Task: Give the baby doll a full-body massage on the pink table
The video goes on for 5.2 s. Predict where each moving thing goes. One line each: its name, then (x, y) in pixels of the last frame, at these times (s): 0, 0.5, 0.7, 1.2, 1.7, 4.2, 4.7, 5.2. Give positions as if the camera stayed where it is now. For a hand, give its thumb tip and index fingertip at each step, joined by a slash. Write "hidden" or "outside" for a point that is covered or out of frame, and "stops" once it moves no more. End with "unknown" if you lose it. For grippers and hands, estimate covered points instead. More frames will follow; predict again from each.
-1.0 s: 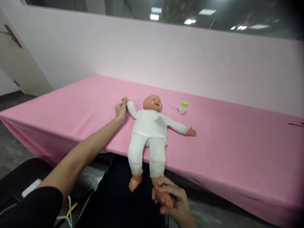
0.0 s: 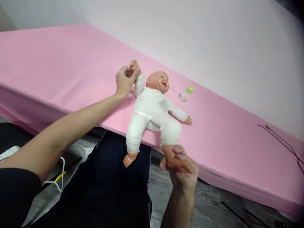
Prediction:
baby doll in white clothes: (151, 108) (152, 107) (153, 105) (155, 110) (162, 111) (155, 109) (163, 111) (165, 111)
left hand: (142, 71)/(135, 78) (136, 68)/(131, 78) (131, 66)/(128, 77) (155, 94)/(150, 93) (142, 74)/(139, 78) (135, 72)/(134, 78) (151, 97)/(151, 95) (140, 75)/(138, 79)
right hand: (173, 171)/(172, 154) (165, 159)/(163, 143) (154, 190)/(155, 168) (166, 114)/(162, 106) (170, 173)/(168, 154) unknown

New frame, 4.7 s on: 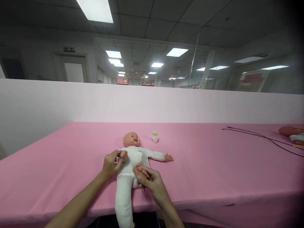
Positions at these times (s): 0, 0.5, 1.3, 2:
left hand: (123, 155)/(123, 154) (110, 145)/(110, 147) (101, 142)/(103, 148) (105, 142)/(105, 142)
right hand: (137, 175)/(134, 168) (156, 221)/(148, 201) outside (166, 227)/(154, 201)

